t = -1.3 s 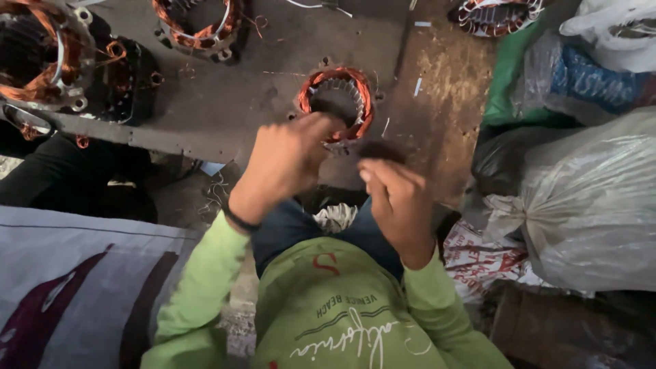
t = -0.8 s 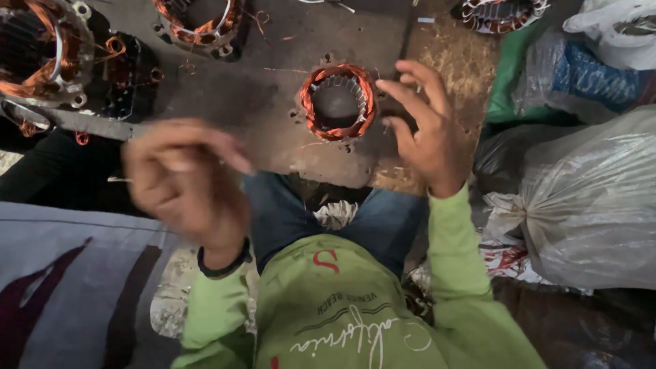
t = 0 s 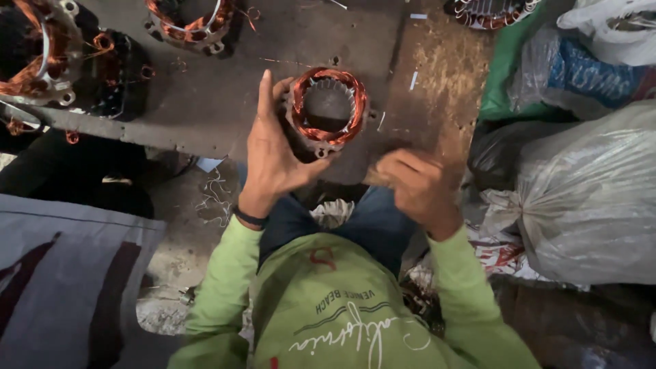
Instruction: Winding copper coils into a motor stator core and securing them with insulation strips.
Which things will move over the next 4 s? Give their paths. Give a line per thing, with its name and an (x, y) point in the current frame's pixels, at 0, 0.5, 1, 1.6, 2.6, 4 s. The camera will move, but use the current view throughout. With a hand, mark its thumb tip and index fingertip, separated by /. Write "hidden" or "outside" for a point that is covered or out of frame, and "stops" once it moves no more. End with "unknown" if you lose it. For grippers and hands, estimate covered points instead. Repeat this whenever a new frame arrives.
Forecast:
small stator core with copper coils: (328, 107) (329, 110) (332, 113) (344, 94) (344, 94) (342, 99)
left hand: (335, 150)/(257, 73) (334, 157)/(269, 73) (333, 159)/(269, 70) (327, 202)/(336, 183) (343, 174)/(356, 142) (350, 150)/(353, 123)
right hand: (397, 172)/(387, 171) (374, 156)/(384, 143) (355, 189)/(359, 191) (348, 222)/(350, 216) (357, 126)/(352, 112) (405, 124)/(406, 116)

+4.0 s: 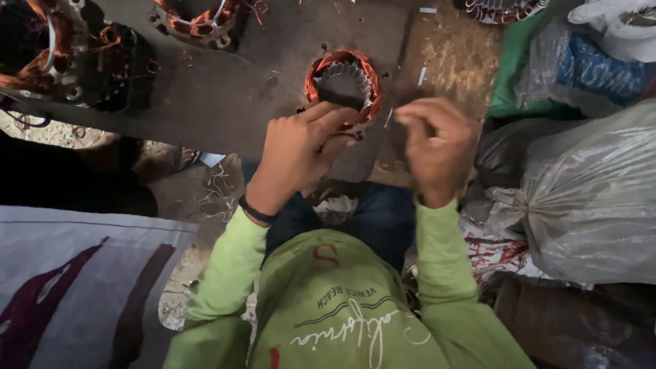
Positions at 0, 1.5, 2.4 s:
left hand: (352, 140)/(354, 112) (339, 136)/(355, 111) (334, 144)/(356, 119)
right hand: (407, 113)/(408, 105) (393, 145)/(392, 142) (365, 141)/(373, 131)

